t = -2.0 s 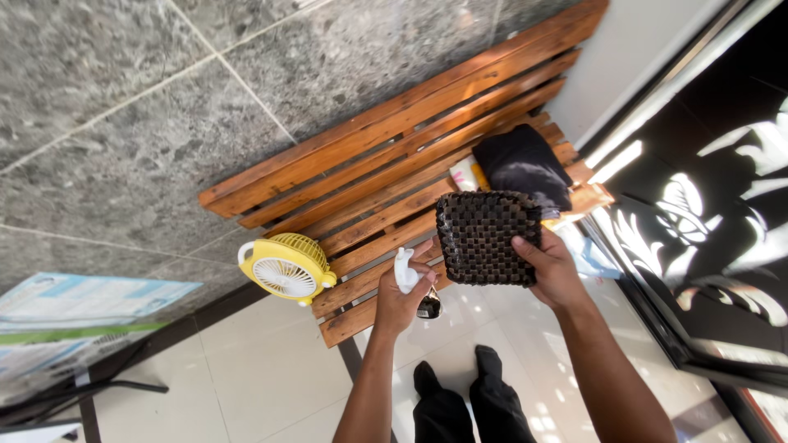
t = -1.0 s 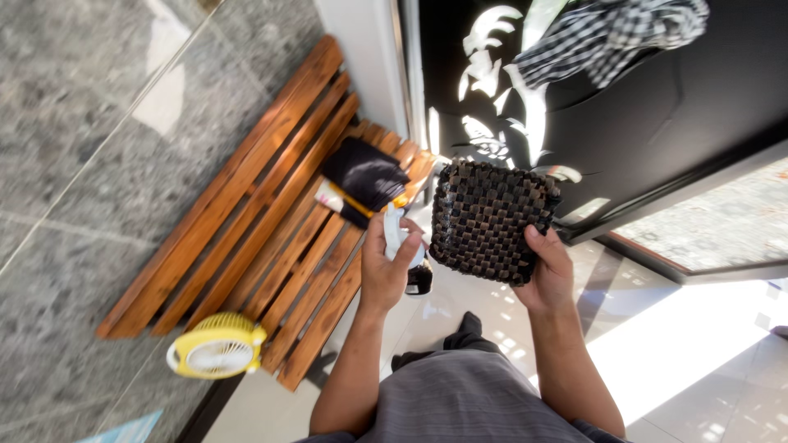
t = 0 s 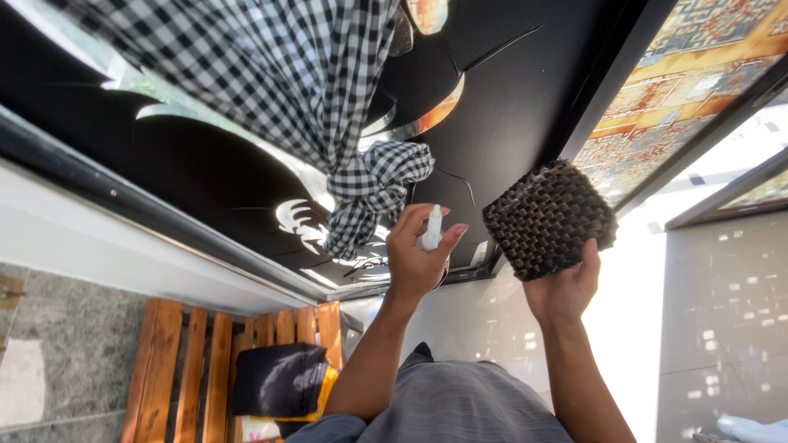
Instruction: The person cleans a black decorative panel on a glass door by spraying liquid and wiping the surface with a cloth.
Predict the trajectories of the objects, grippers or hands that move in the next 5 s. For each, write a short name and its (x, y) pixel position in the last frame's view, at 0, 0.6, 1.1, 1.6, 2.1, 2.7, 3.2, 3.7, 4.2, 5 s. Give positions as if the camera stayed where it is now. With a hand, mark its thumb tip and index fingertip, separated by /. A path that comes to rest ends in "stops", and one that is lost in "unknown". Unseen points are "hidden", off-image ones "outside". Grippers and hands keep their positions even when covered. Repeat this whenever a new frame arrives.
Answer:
brown and black woven cloth: (548, 220) (553, 157) (570, 63) (577, 73) (574, 73) (554, 65) (486, 60) (451, 9) (495, 28) (502, 16)
spray bottle with white nozzle: (432, 240) (443, 162) (454, 122) (457, 117) (450, 127) (440, 128) (406, 131) (384, 134) (387, 135) (393, 132)
left hand: (461, 229)/(445, 215) (475, 148)/(458, 150) (481, 102)/(467, 107) (482, 103)/(469, 99) (479, 106)/(466, 111) (466, 106)/(456, 114) (425, 113)/(418, 111) (406, 117)/(399, 113) (408, 118)/(401, 116) (413, 114)/(408, 111)
right hand: (592, 237)/(559, 200) (586, 166)/(564, 147) (556, 104)/(574, 80) (559, 116)/(581, 81) (551, 117)/(574, 81) (533, 110)/(554, 72) (443, 102)/(459, 56) (395, 63)/(411, 3) (444, 73)/(466, 20) (453, 54)/outside

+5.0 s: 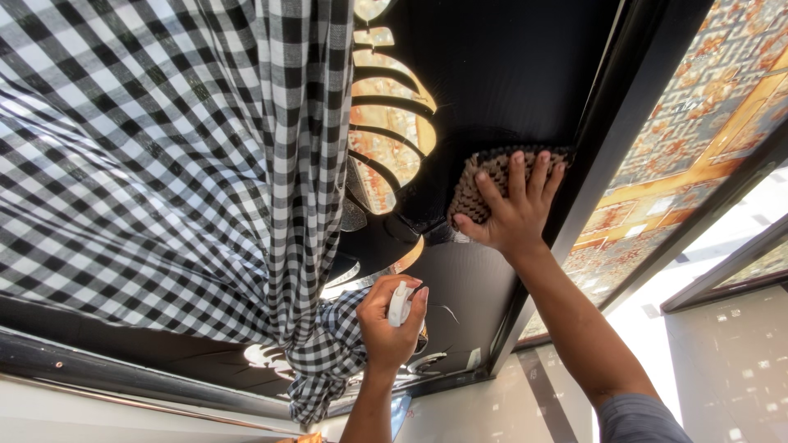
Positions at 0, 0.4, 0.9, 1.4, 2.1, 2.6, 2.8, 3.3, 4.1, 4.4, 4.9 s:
brown and black woven cloth: (507, 185) (443, 160) (502, 165) (490, 141) (497, 133) (526, 77) (500, 87) (502, 168) (505, 170) (523, 100) (518, 136)
spray bottle with white nozzle: (404, 313) (402, 313) (409, 316) (403, 315) (439, 313) (456, 306) (457, 304) (405, 287) (393, 281) (413, 274) (413, 269)
left hand: (424, 291)/(418, 286) (423, 289)/(415, 284) (429, 293)/(423, 286) (424, 291)/(416, 286) (458, 288)/(450, 283) (472, 279)/(464, 276) (473, 275)/(464, 272) (428, 267)/(420, 262) (415, 256)/(410, 254) (435, 247)/(431, 245) (432, 239)/(428, 237)
right hand: (457, 216)/(478, 168) (389, 209)/(393, 154) (451, 198)/(461, 147) (448, 174)/(442, 138) (445, 181)/(446, 137) (464, 130)/(468, 75) (437, 144)/(439, 91) (452, 205)/(461, 163) (456, 206)/(466, 166) (457, 146)/(474, 88) (466, 183)/(473, 134)

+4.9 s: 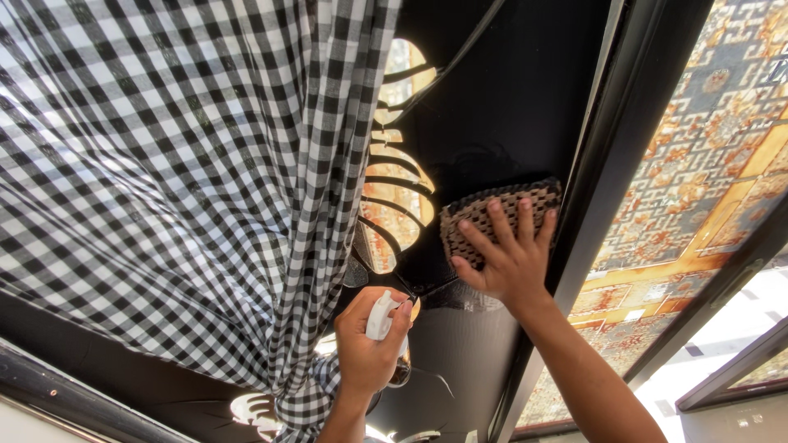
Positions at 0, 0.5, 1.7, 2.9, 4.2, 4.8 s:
brown and black woven cloth: (500, 221) (466, 126) (505, 147) (507, 51) (411, 106) (503, 34)
spray bottle with white nozzle: (387, 330) (381, 319) (375, 262) (366, 239) (365, 251) (358, 245)
left hand: (408, 304)/(405, 301) (403, 292)/(400, 290) (403, 230)/(400, 228) (398, 212)/(391, 209) (395, 225)/(391, 220) (382, 215)/(382, 214)
right hand: (452, 257)/(460, 215) (407, 174)/(413, 119) (449, 184)/(464, 133) (436, 104)/(455, 32) (354, 158)/(353, 97) (417, 79)/outside

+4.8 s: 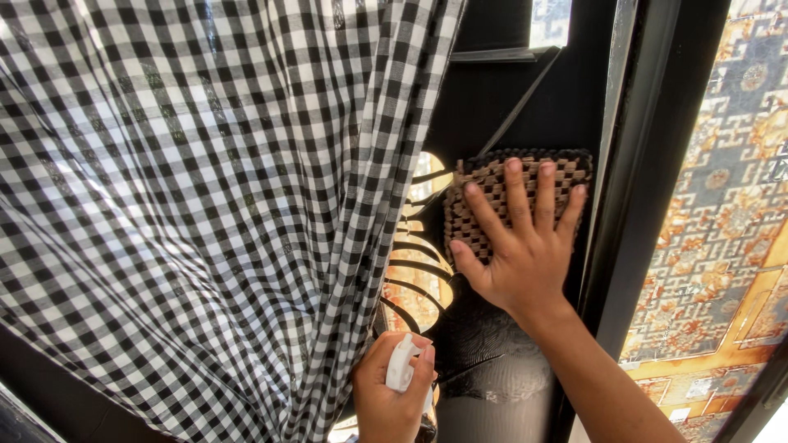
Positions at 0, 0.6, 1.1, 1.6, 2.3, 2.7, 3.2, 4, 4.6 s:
brown and black woven cloth: (516, 207) (528, 349) (536, 394) (527, 397) outside (502, 400) outside (465, 441) (525, 423)
spray bottle with white nozzle: (409, 379) (433, 428) outside outside outside outside outside outside outside
left hand: (430, 349)/(429, 348) (469, 405)/(450, 405) outside outside outside outside outside outside outside
right hand: (454, 237)/(469, 183) (488, 378)/(495, 341) (495, 426)/(503, 387) (486, 426)/(498, 391) outside outside/(474, 399) outside outside/(429, 438) outside/(497, 413)

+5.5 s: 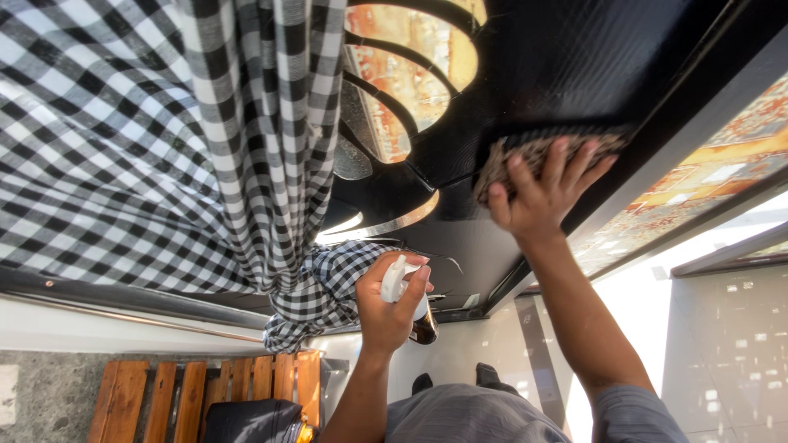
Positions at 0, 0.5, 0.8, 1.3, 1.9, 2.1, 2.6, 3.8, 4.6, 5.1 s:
brown and black woven cloth: (545, 164) (480, 198) (537, 185) (463, 187) (546, 170) (534, 143) (473, 212) (695, 350) (656, 326) (664, 321)
spray bottle with white nozzle: (406, 297) (417, 296) (418, 295) (406, 302) (407, 318) (402, 325) (388, 330) (529, 278) (537, 271) (527, 277)
left hand: (426, 272)/(424, 265) (436, 272)/(437, 265) (436, 272)/(435, 264) (419, 278)/(419, 268) (423, 295)/(420, 285) (418, 300)/(414, 290) (410, 308)/(406, 297) (566, 275)/(556, 261) (575, 270)/(564, 248) (569, 266)/(550, 270)
right hand: (497, 185)/(512, 150) (438, 222)/(440, 196) (487, 205)/(500, 175) (418, 212)/(420, 183) (493, 190)/(518, 157) (458, 174)/(499, 133) (419, 238)/(435, 209) (645, 339)/(709, 346) (611, 328)/(664, 322) (611, 322)/(666, 317)

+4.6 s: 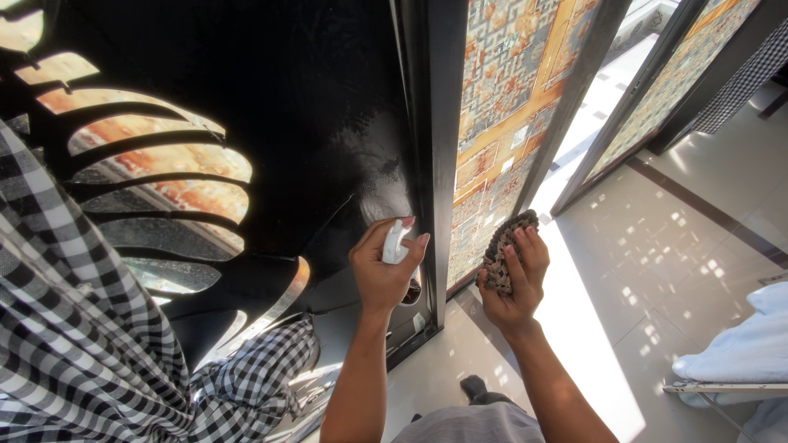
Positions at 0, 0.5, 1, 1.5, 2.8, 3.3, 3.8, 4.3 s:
brown and black woven cloth: (506, 250) (505, 244) (447, 201) (465, 187) outside outside outside outside
spray bottle with white nozzle: (400, 255) (400, 263) (401, 265) (408, 272) (382, 138) (368, 81) (348, 44) (312, 40)
left hand: (425, 239)/(412, 226) (425, 238)/(415, 247) (426, 248)/(417, 239) (435, 256)/(423, 240) (423, 70)/(414, 67) outside outside outside
right hand: (483, 268)/(505, 245) (477, 264)/(500, 241) (414, 237)/(440, 192) (450, 196)/(479, 172) outside outside outside outside

